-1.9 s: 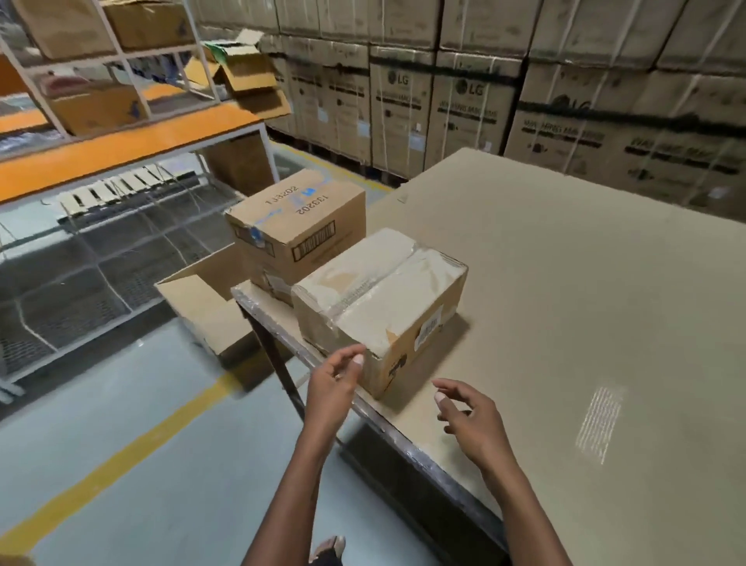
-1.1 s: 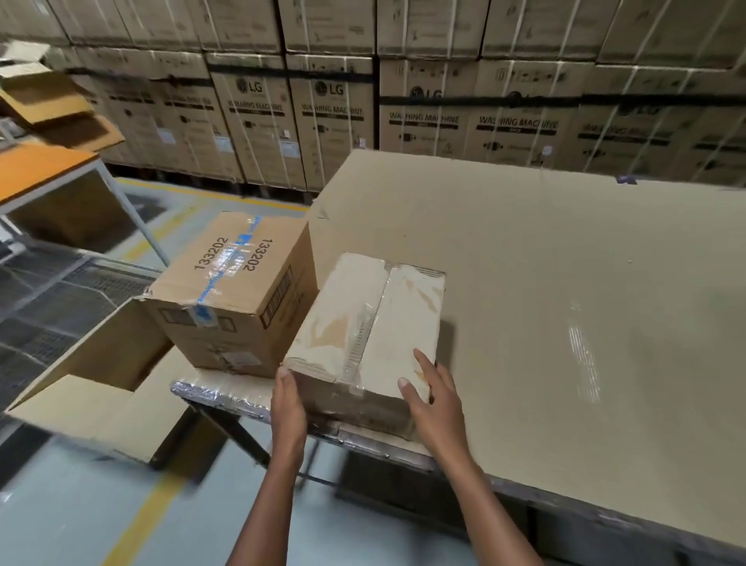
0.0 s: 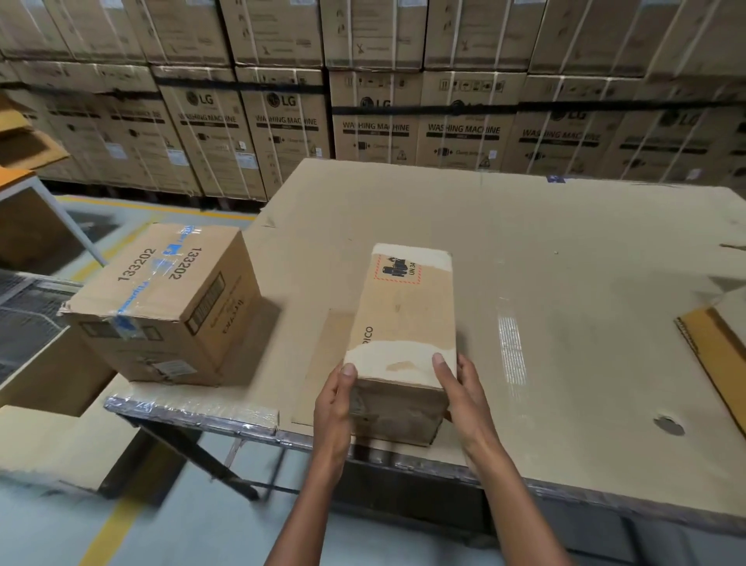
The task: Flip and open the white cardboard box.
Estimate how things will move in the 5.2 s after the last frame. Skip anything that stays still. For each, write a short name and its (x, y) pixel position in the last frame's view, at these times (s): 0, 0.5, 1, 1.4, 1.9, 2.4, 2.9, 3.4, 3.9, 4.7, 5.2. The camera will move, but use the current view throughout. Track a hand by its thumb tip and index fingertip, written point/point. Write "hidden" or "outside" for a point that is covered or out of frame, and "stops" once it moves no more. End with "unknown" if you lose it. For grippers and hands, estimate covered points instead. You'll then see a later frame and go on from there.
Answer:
white cardboard box: (402, 341) (463, 344) (491, 363) (499, 363) (507, 365) (502, 364) (512, 365) (529, 370) (512, 374) (506, 374) (504, 366)
left hand: (350, 365)/(361, 355) (433, 387)/(428, 356) (485, 404)/(476, 373) (480, 384)/(471, 363) (473, 376)/(463, 357) (489, 373)/(475, 349) (513, 345)/(495, 332) (520, 403)/(505, 433) (499, 448)/(491, 452) (497, 370)/(497, 357) (481, 324)/(482, 284)
right hand: (441, 354)/(449, 343) (537, 381)/(517, 377) (589, 402)/(557, 402) (490, 404)/(496, 377) (659, 380)/(648, 352) (626, 414)/(623, 409) (625, 376)/(621, 355) (593, 406)/(573, 404) (538, 443)/(533, 448) (514, 368)/(513, 353) (510, 338)/(523, 297)

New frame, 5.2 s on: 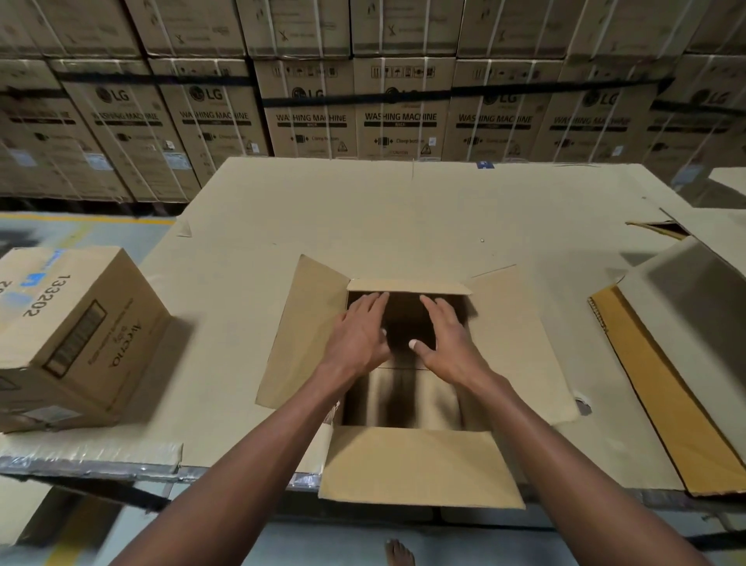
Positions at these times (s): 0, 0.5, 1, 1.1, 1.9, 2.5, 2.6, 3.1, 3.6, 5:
white cardboard box: (407, 371) (406, 358) (404, 361) (404, 361) (405, 362) (409, 363) (408, 364) (410, 366) (440, 395) outside
left hand: (381, 330)/(381, 288) (393, 306)/(397, 259) (385, 306)/(391, 276) (385, 308)/(392, 275) (326, 345)/(329, 317) (314, 341)/(316, 312) (314, 342)/(317, 311) (319, 345)/(338, 315) (344, 348)/(367, 316) outside
right hand: (412, 342)/(425, 297) (403, 304)/(410, 260) (404, 310)/(412, 277) (405, 311)/(412, 276) (534, 362)/(517, 339) (480, 343)/(470, 326) (484, 345)/(474, 329) (484, 335)/(490, 355) (557, 385)/(543, 382) unknown

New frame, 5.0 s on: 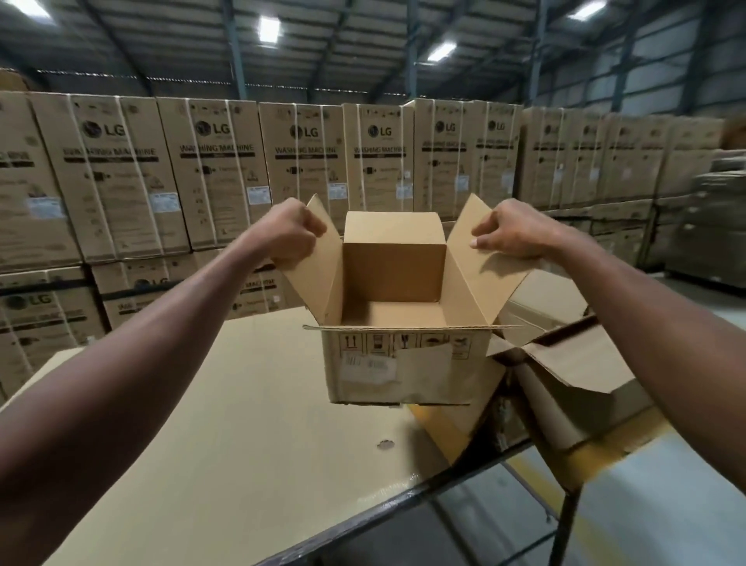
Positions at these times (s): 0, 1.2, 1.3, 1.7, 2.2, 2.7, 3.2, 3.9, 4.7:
white cardboard box: (402, 303) (571, 245) (566, 245) (549, 250) (543, 265) (544, 279) (536, 285) (519, 305) (510, 314)
left hand: (306, 243)/(322, 225) (509, 205)/(509, 193) (507, 206)/(506, 194) (502, 216)/(502, 204) (500, 237)/(496, 226) (501, 254)/(496, 243) (495, 262)/(490, 251) (490, 296)/(485, 286) (483, 318)/(479, 310)
right hand: (471, 242)/(475, 230) (628, 192)/(622, 184) (620, 192)/(615, 185) (591, 204)/(584, 197) (569, 221)/(561, 217) (565, 237)/(557, 234) (557, 247)/(550, 243) (539, 284)/(535, 281) (536, 305)/(532, 302)

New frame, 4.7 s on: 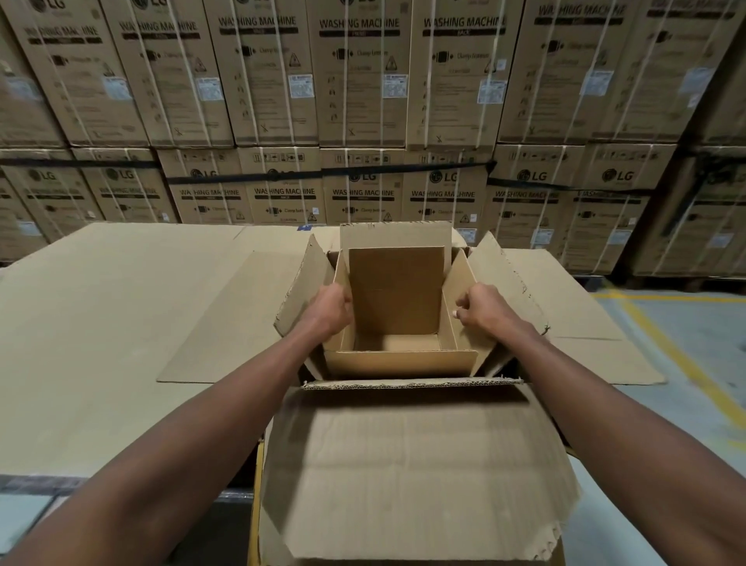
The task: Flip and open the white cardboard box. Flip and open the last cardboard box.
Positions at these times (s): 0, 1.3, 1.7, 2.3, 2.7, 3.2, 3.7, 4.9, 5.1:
left hand: (334, 311)/(347, 295) (333, 295)/(339, 283) (272, 347)/(281, 329) (73, 544)/(89, 515) outside outside outside outside outside
right hand: (455, 314)/(460, 305) (477, 306)/(476, 298) (426, 324)/(417, 317) (141, 503)/(120, 493) (4, 549)/outside outside outside outside outside

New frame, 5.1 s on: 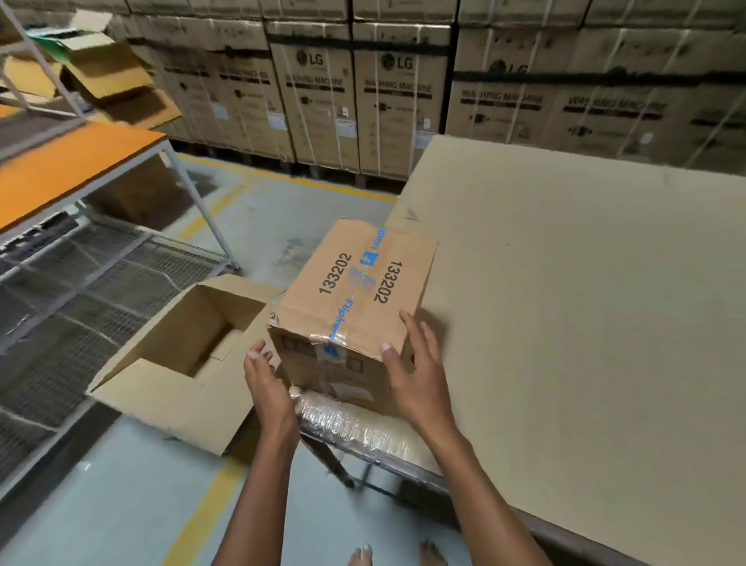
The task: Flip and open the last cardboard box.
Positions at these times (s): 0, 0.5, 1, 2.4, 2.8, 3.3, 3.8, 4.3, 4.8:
brown cardboard box with blue tape: (353, 309) (414, 316) (475, 351) (598, 380) (617, 392) (609, 388) (619, 393) (618, 389) (649, 403)
left hand: (253, 354)/(267, 340) (321, 334)/(333, 334) (422, 363)/(412, 348) (579, 408)/(561, 375) (604, 417)/(587, 382) (577, 387)/(590, 380) (578, 385)/(589, 375) (641, 389)/(632, 373) (698, 453)/(696, 444)
right hand: (385, 344)/(399, 309) (484, 388)/(491, 353) (572, 404)/(543, 400) (725, 466)/(722, 449) (717, 431)/(714, 404) (698, 428)/(681, 407) outside outside outside

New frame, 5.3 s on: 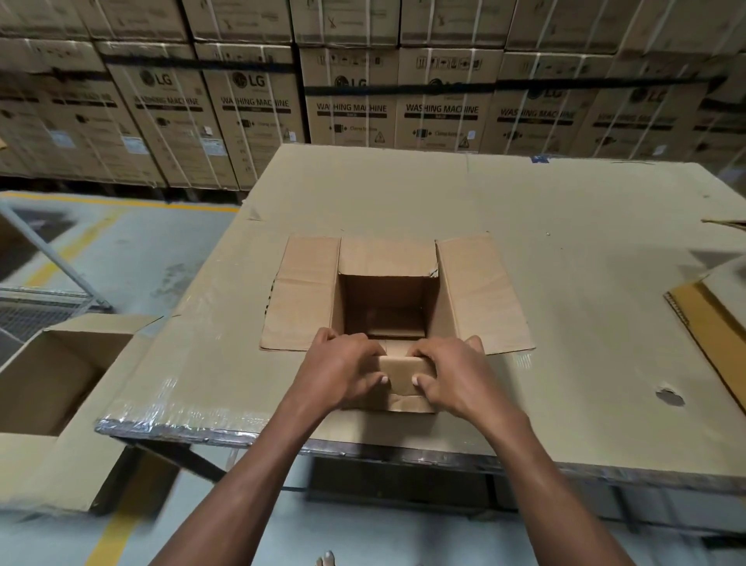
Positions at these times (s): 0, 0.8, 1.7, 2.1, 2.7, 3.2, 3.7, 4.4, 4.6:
brown cardboard box with blue tape: (390, 317) (394, 323) (392, 318) (392, 307) (392, 306) (391, 309) (392, 309) (488, 367) (570, 414)
left hand: (388, 369)/(386, 350) (385, 297)/(386, 275) (386, 264)/(384, 232) (354, 272)/(351, 252) (322, 287)/(316, 266) (320, 281)/(319, 265) (324, 272)/(345, 255) (434, 277)/(444, 269) (517, 311)/(527, 298)
right hand: (410, 375)/(407, 353) (388, 299)/(400, 266) (395, 262)/(401, 234) (443, 262)/(444, 252) (475, 286)/(467, 275) (441, 274)/(440, 275) (475, 278)/(456, 279) (607, 353)/(593, 359) (744, 431)/(716, 444)

